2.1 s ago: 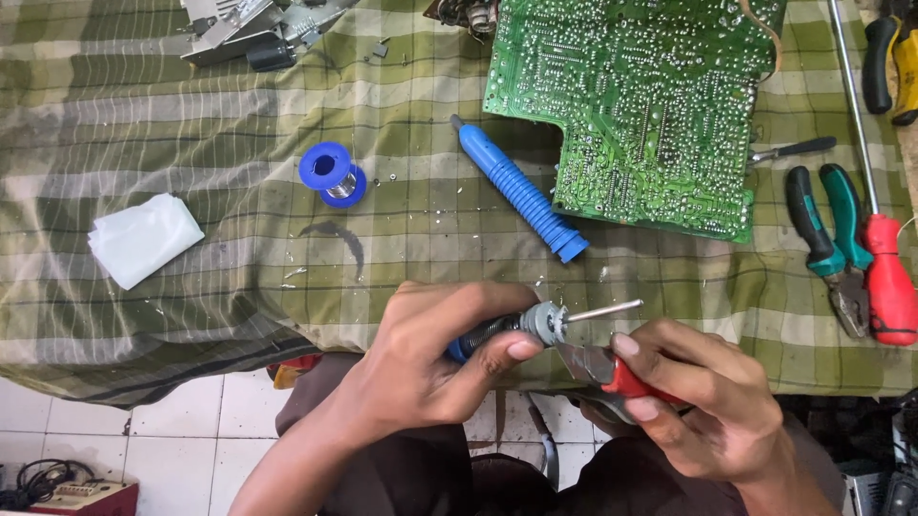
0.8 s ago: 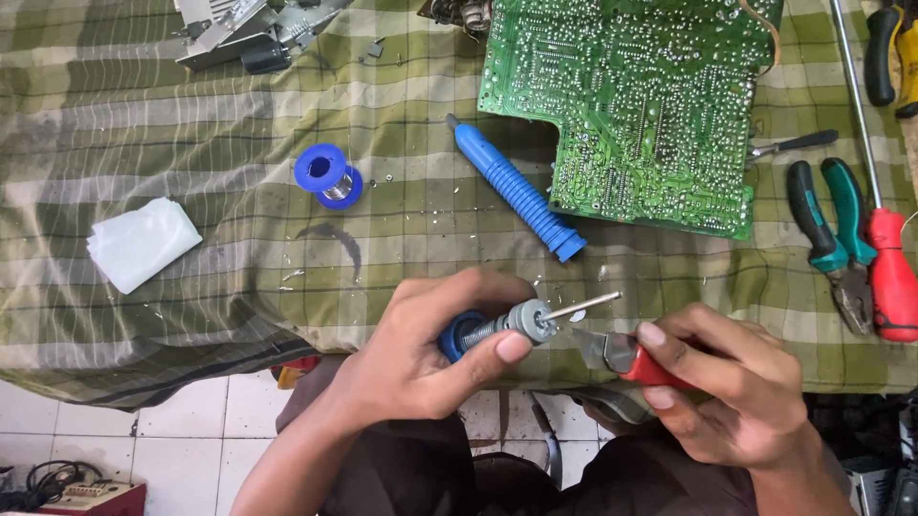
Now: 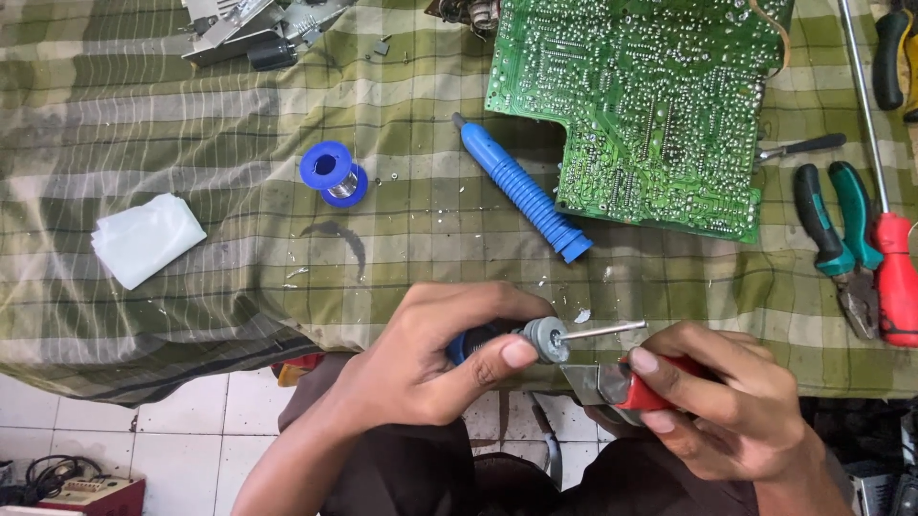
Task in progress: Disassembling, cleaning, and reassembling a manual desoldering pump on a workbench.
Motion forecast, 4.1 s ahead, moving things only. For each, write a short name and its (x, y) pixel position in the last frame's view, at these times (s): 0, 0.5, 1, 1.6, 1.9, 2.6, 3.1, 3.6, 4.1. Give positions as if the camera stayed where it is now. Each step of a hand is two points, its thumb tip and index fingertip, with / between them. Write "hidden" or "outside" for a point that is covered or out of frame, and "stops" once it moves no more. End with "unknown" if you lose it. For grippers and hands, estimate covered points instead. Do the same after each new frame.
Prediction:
desoldering pump plunger assembly with yellow knob: (470, 347) (470, 346) (470, 345) (476, 343) (480, 345) (470, 339) (472, 358) (473, 367) (476, 367)
left hand: (527, 346)/(544, 322) (524, 347)/(542, 322) (522, 346)/(538, 317) (531, 346)/(541, 317) (535, 353)/(550, 328) (523, 348)/(541, 315) (543, 392)/(543, 333) (537, 387)/(553, 353) (534, 388)/(546, 360)
right hand: (655, 410)/(640, 361) (660, 407)/(645, 360) (651, 401)/(637, 358) (643, 397)/(635, 350) (647, 399)/(637, 353) (649, 402)/(641, 352) (653, 410)/(637, 363) (647, 423)/(634, 381) (645, 423)/(632, 383)

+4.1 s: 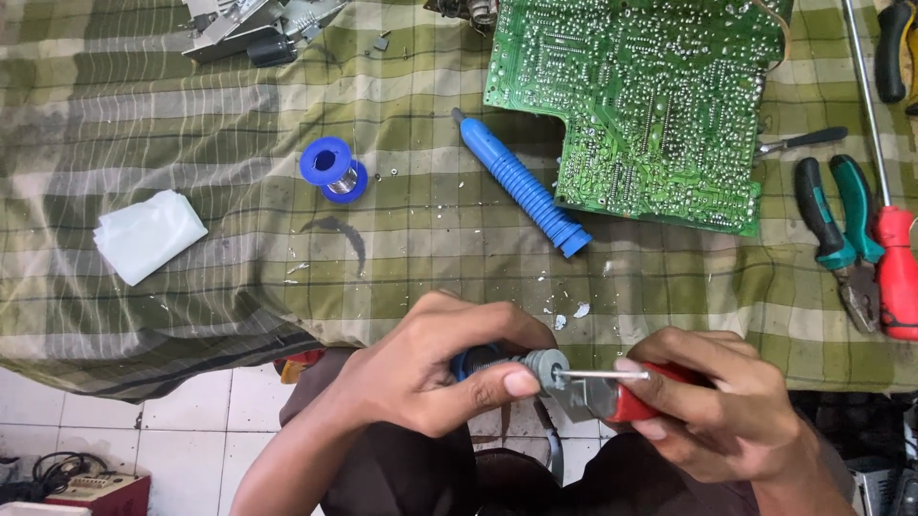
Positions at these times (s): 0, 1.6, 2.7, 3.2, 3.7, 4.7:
desoldering pump plunger assembly with yellow knob: (472, 363) (457, 303) (452, 256) stops
blue ribbed desoldering pump barrel: (522, 183) (522, 183) (543, 203) (470, 219) (481, 238) (446, 227)
red utility knife: (651, 393) (801, 307) (789, 236) stops
small black-handled brush: (803, 139) (803, 139) (803, 139) (803, 139) (822, 146) (675, 274)
left hand: (529, 383)/(542, 355) (537, 346)/(510, 268) (502, 190)/(535, 175) (461, 234)/(458, 211) (485, 285)/(462, 245) (469, 266)/(446, 219)
right hand: (642, 418)/(628, 378) (790, 320)/(840, 250) (823, 284)/(881, 224) (786, 271)/(796, 221) (851, 172)/(848, 132) (676, 292)/(668, 291)

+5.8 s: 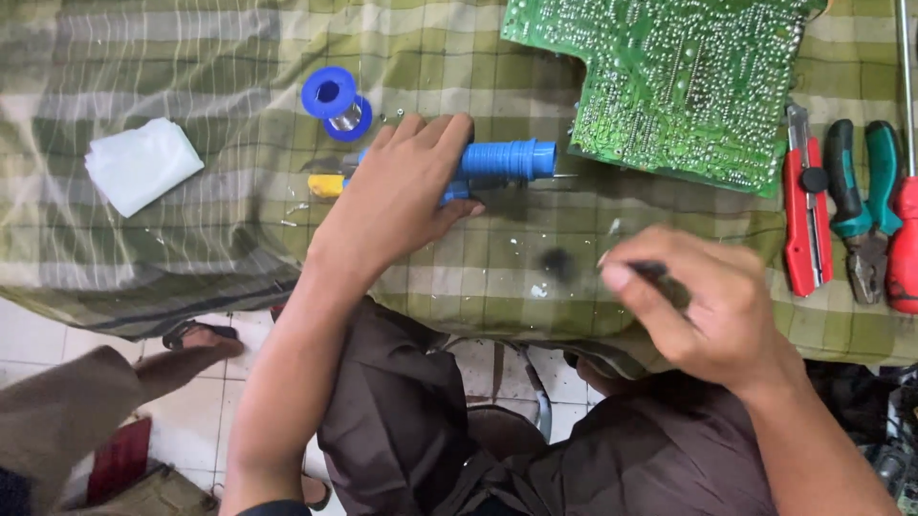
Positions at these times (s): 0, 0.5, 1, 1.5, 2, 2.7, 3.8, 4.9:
desoldering pump plunger assembly with yellow knob: (456, 191) (456, 191) (456, 191) (456, 191) (456, 191) (461, 190) (560, 218) (598, 290)
blue ribbed desoldering pump barrel: (459, 161) (458, 163) (455, 167) (457, 165) (457, 165) (474, 168) (471, 160) (311, 125)
small black-handled brush: (620, 267) (582, 266) (619, 288) (683, 271) (644, 242) (637, 263) (587, 221) (587, 221)
left hand: (477, 213)/(457, 158) (476, 216)/(457, 160) (472, 217)/(453, 161) (474, 215)/(452, 163) (475, 215)/(455, 163) (504, 204)/(476, 155) (564, 208)/(532, 181) (244, 75)/(299, 88)
right hand: (616, 280)/(606, 279) (589, 274)/(578, 270) (638, 283)/(622, 286) (701, 272)/(692, 273) (649, 266)/(638, 276) (646, 289)/(624, 268) (581, 301)/(573, 260) (617, 318)/(625, 309)

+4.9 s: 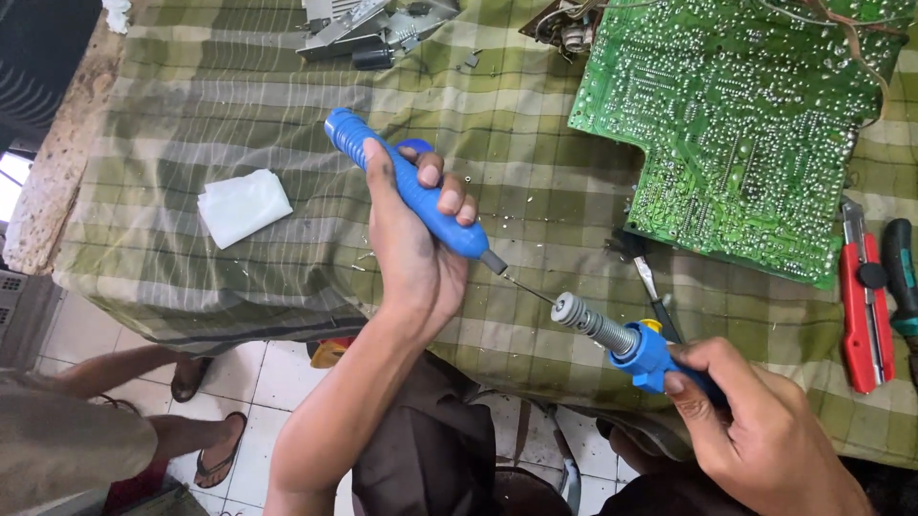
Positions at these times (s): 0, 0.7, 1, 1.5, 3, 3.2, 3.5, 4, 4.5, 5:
desoldering pump plunger assembly with yellow knob: (653, 358) (638, 361) (611, 371) (624, 362) (865, 349) (868, 321) (880, 337) (876, 352) (912, 382) (888, 373)
blue ribbed desoldering pump barrel: (413, 189) (393, 193) (372, 192) (389, 206) (533, 164) (576, 179) (594, 186) (435, 188) (469, 226) (451, 221)
left hand: (369, 148)/(408, 160) (345, 159)/(392, 175) (325, 165)/(374, 175) (354, 190)/(431, 215) (602, 197)/(584, 198) (606, 220)/(588, 195) (597, 232)/(575, 162) (484, 220)/(470, 260) (494, 232)/(492, 301) (485, 230)/(477, 298)
right hand: (674, 389)/(682, 381) (667, 395)/(664, 387) (637, 399)/(643, 394) (625, 401)/(631, 371) (868, 375)/(831, 364) (873, 352)/(818, 338) (889, 369)/(836, 350) (874, 379)/(828, 356) outside/(859, 370) (910, 402)/(858, 370)

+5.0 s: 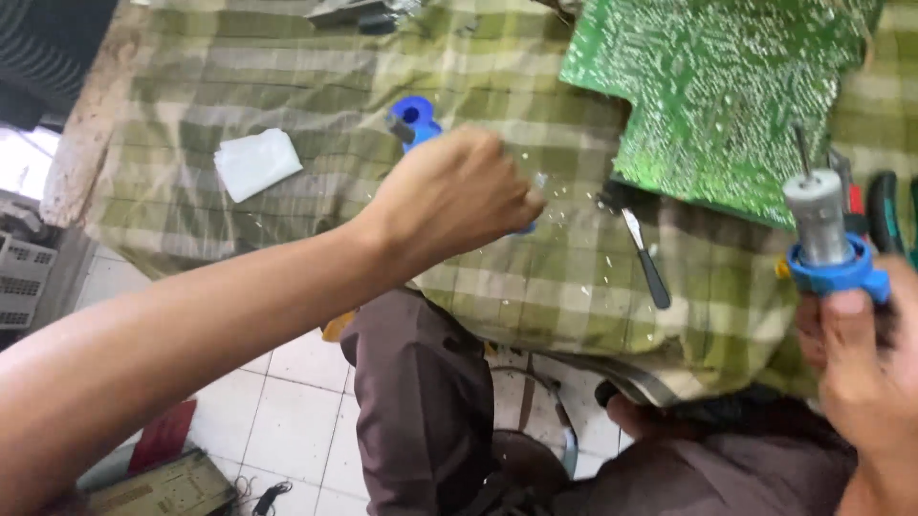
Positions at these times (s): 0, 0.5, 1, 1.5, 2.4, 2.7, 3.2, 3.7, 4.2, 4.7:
desoldering pump plunger assembly with yellow knob: (832, 269) (831, 260) (834, 275) (808, 297) (635, 302) (639, 296) (624, 299) (619, 300) (582, 305) (593, 302)
blue ribbed desoldering pump barrel: (435, 140) (482, 158) (541, 261) (518, 262) (395, 132) (383, 137) (395, 136) (379, 133) (382, 139) (338, 125)
left hand: (466, 151)/(458, 211) (517, 221)/(514, 154) (545, 289)/(546, 216) (516, 279)/(524, 214) (322, 99)/(393, 107) (326, 100)/(375, 102) (339, 103)/(389, 101) (319, 112)/(379, 107) (314, 129)/(404, 131) (274, 124)/(359, 111)
right hand: (846, 290)/(811, 276) (842, 288)/(817, 280) (838, 308)/(827, 296) (806, 320)/(805, 298) (637, 330)/(648, 298) (636, 320)/(642, 296) (626, 325)/(636, 292) (619, 325)/(637, 301) (591, 327)/(590, 318) (605, 325)/(601, 309)

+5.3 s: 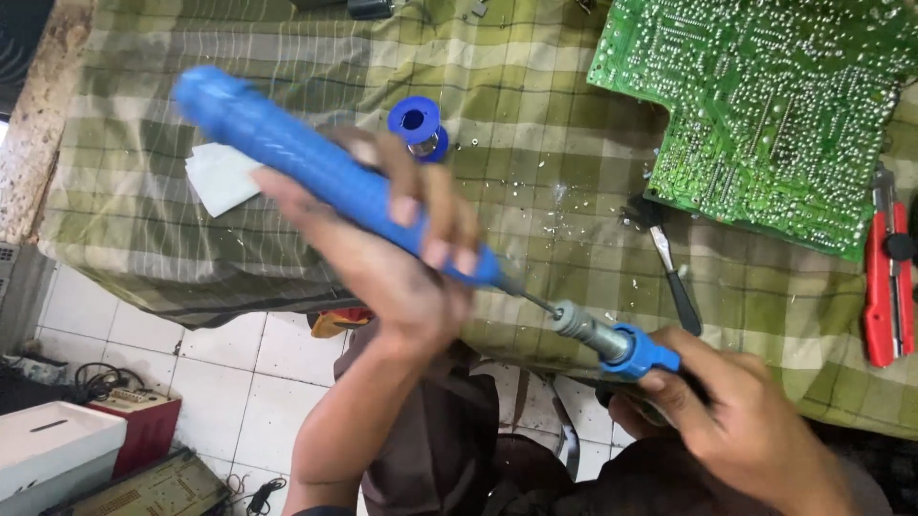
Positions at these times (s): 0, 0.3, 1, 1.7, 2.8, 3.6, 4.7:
desoldering pump plunger assembly with yellow knob: (635, 354) (809, 303) (805, 331) (774, 345) (763, 394) (732, 374) (856, 288)
blue ribbed desoldering pump barrel: (344, 183) (541, 178) (603, 234) (624, 307) (633, 350) (612, 322) (623, 270)
left hand: (268, 199)/(380, 169) (536, 217)/(511, 154) (626, 263)/(620, 224) (654, 343)/(623, 290) (647, 323)/(639, 331) (630, 303)/(611, 317) (633, 266)/(616, 256)
right hand: (651, 384)/(643, 366) (811, 357)/(818, 330) (807, 360)/(854, 335) (760, 361)/(795, 347) (691, 404)/(749, 379) (686, 389)/(713, 321) (789, 429)/(830, 393)

